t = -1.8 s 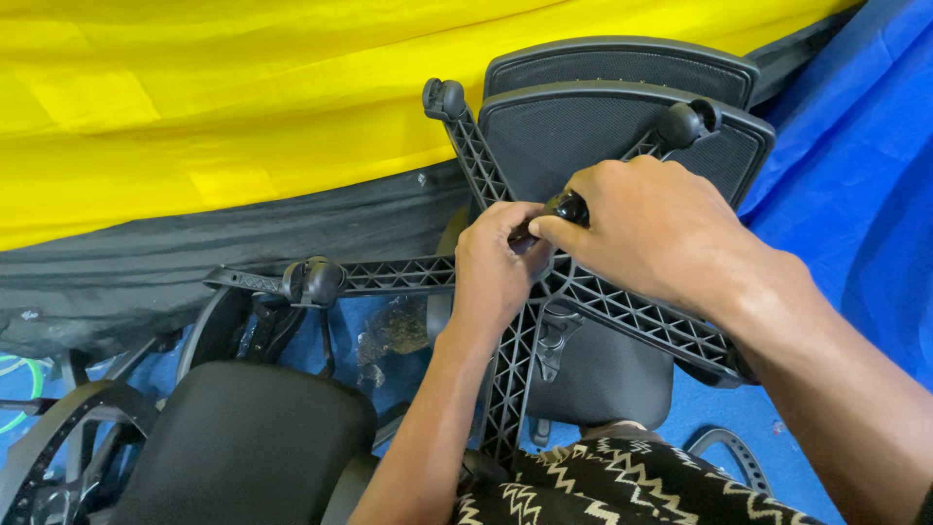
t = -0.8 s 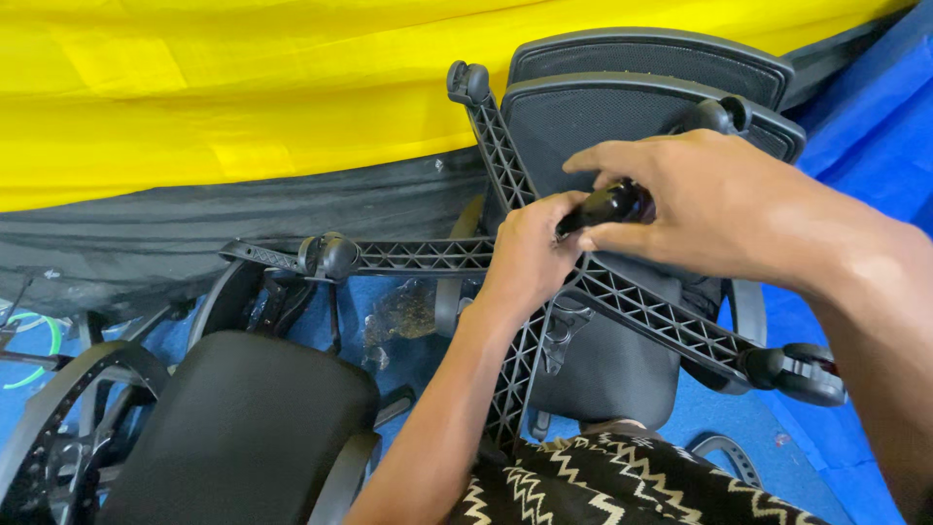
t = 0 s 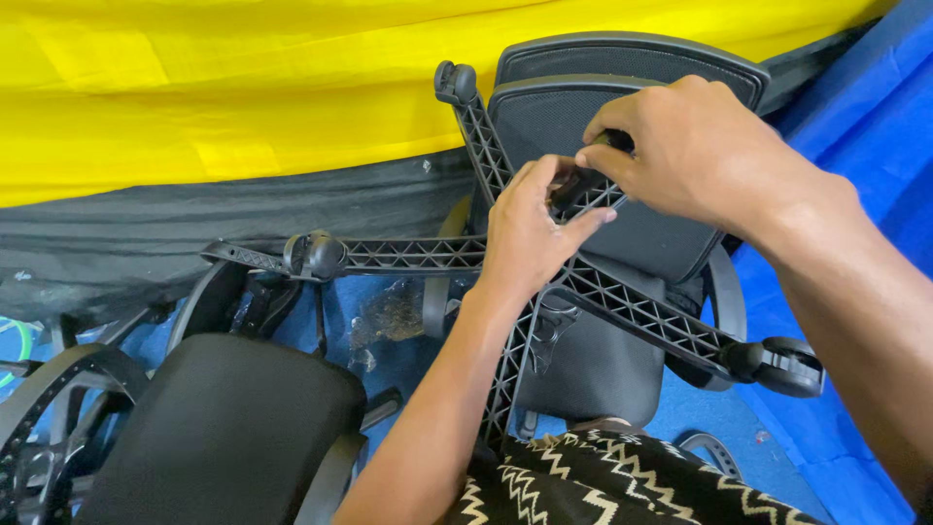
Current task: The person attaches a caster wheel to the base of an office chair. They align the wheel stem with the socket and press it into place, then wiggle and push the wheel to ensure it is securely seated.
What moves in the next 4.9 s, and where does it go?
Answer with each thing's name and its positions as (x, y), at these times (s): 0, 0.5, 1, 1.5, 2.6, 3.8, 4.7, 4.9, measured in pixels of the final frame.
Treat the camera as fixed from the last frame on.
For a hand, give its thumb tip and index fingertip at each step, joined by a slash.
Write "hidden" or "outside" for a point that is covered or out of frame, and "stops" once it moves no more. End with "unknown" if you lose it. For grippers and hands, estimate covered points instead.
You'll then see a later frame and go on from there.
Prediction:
black-handled screwdriver: (590, 165) (593, 161) (605, 169) (588, 169) (571, 183) (573, 152) (572, 170) (569, 174)
left hand: (601, 220)/(572, 180) (592, 192)/(581, 170) (586, 201)/(575, 176) (577, 202)/(567, 174) (580, 209)/(565, 178) (575, 192)/(578, 169) (572, 210)/(567, 200) (568, 218)/(564, 208)
right hand: (589, 158)/(599, 142) (591, 169)/(588, 140) (629, 185)/(598, 156) (584, 159)/(602, 158) (570, 158)/(606, 181) (560, 141)/(640, 167) (563, 176)/(584, 144) (551, 170)/(613, 162)

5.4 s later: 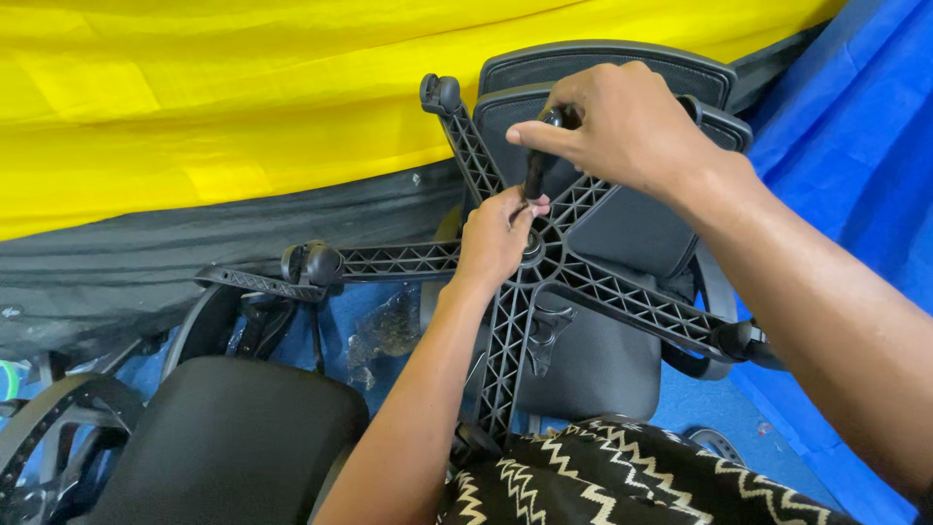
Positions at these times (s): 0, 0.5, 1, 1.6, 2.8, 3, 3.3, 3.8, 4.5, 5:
black-handled screwdriver: (539, 157) (544, 149) (547, 156) (547, 169) (545, 153) (543, 154) (558, 167) (560, 167) (571, 159) (568, 167)
left hand: (535, 205)/(545, 192) (536, 206)/(543, 201) (540, 222)/(543, 218) (542, 220)/(541, 220) (542, 229)/(535, 206) (550, 193)/(537, 171) (561, 198)/(553, 172) (570, 199)/(563, 165) (575, 191)/(554, 155) (569, 199)/(559, 157)
right hand: (520, 137)/(559, 131) (539, 160)/(539, 130) (539, 171)/(536, 133) (534, 193)/(533, 153) (538, 136)/(546, 117) (523, 137)/(553, 116) (576, 161)/(543, 124) (569, 179)/(549, 124) (582, 161)/(575, 119) (583, 182)/(566, 131)

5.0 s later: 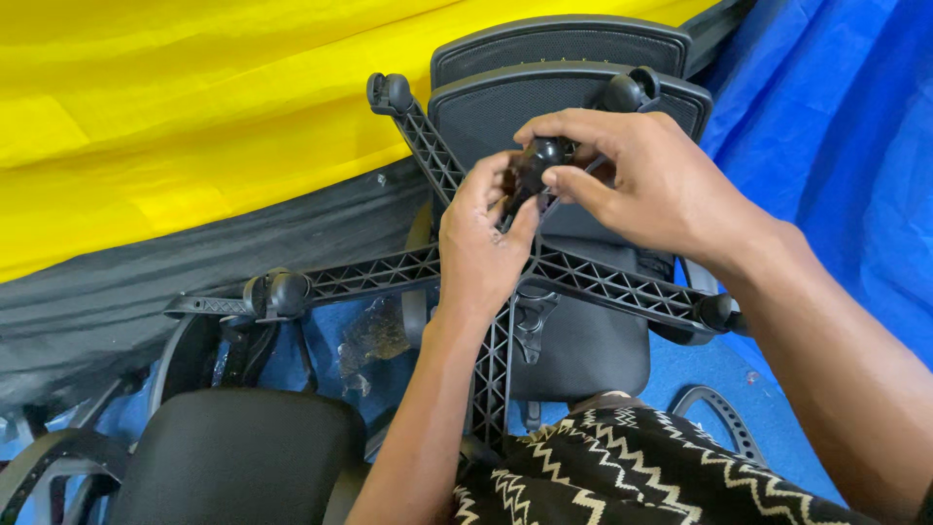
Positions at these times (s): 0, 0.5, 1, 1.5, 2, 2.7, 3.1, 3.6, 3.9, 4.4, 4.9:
black-handled screwdriver: (534, 168) (521, 176) (531, 171) (537, 177) (544, 171) (533, 167) (543, 179) (550, 182) (543, 187) (541, 191) (552, 187)
left hand: (539, 199)/(524, 157) (531, 204)/(496, 162) (541, 204)/(497, 166) (550, 213)/(519, 177) (558, 201)/(521, 160) (539, 199)/(511, 163) (541, 206)/(531, 174) (546, 212)/(526, 191) (533, 219)/(525, 186) (537, 218)/(523, 181) (550, 217)/(531, 178)
right hand: (551, 185)/(527, 131) (520, 197)/(503, 147) (530, 182)/(537, 142) (529, 189)/(563, 154) (538, 178)/(559, 147) (546, 183)/(511, 131) (537, 186)/(529, 133) (543, 203)/(548, 144) (555, 204)/(536, 164) (551, 208)/(526, 166) (567, 194)/(534, 156)

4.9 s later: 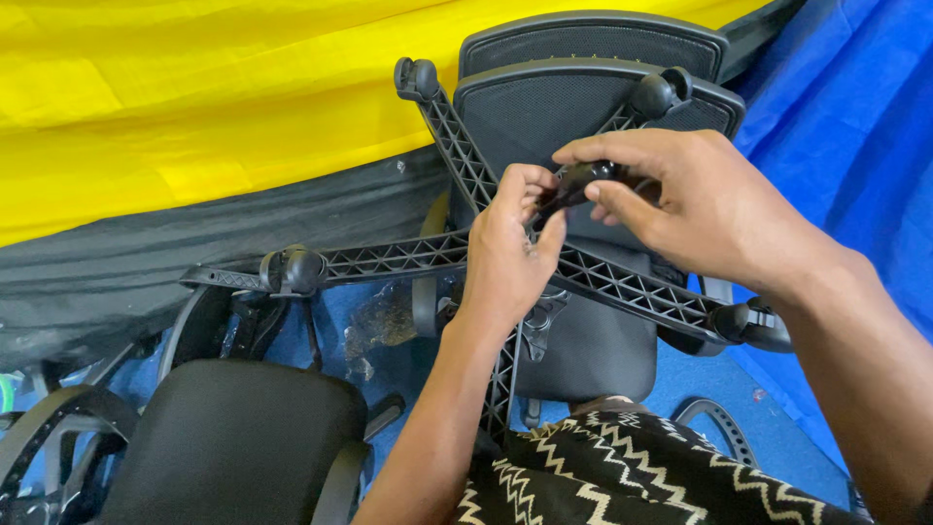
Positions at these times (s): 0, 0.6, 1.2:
left hand: (570, 216)/(554, 175) (573, 236)/(541, 192) (569, 214)/(544, 190)
right hand: (592, 193)/(561, 153) (578, 220)/(561, 182) (568, 191)/(565, 171)

